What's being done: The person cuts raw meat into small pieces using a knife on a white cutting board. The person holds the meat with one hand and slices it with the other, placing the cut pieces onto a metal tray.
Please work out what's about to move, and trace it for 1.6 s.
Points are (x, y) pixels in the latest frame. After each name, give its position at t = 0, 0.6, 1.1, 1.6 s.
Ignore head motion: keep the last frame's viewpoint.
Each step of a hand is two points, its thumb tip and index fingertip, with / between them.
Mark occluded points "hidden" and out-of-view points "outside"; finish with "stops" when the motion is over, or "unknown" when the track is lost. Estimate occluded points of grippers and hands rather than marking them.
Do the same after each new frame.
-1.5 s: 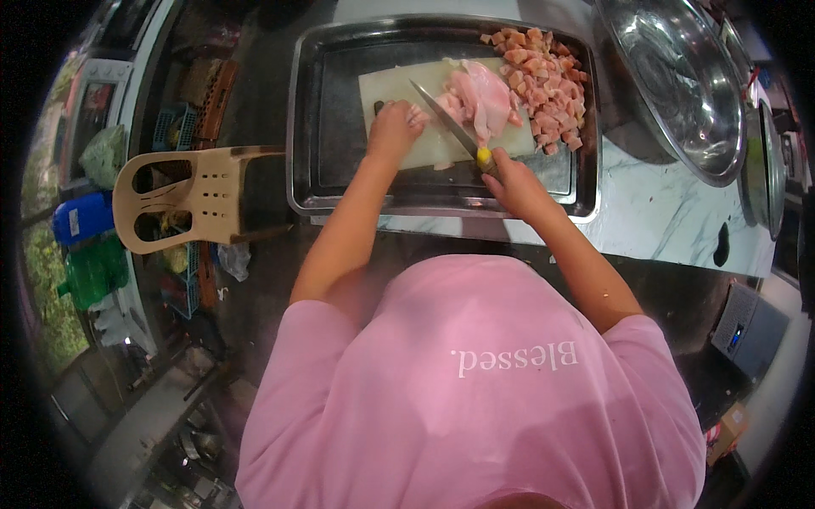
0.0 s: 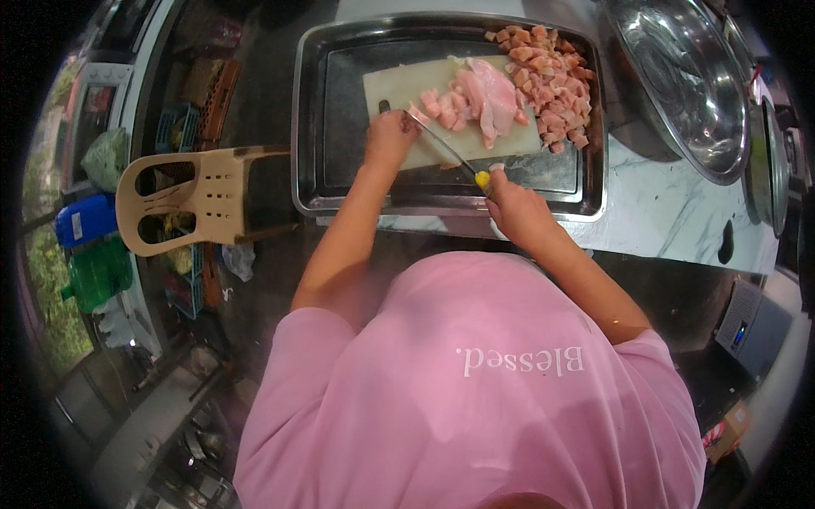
yellow-handled knife: (460, 159) (450, 147) (452, 148) (580, 179)
small pieces of raw meat: (414, 117) (401, 114) (402, 122) (443, 99)
left hand: (418, 130)/(406, 124) (409, 118)/(403, 112) (413, 127)/(407, 116) (448, 109)/(453, 86)
right hand: (490, 202)/(497, 180) (475, 186)/(481, 164) (465, 178)/(468, 165) (576, 224)/(583, 210)

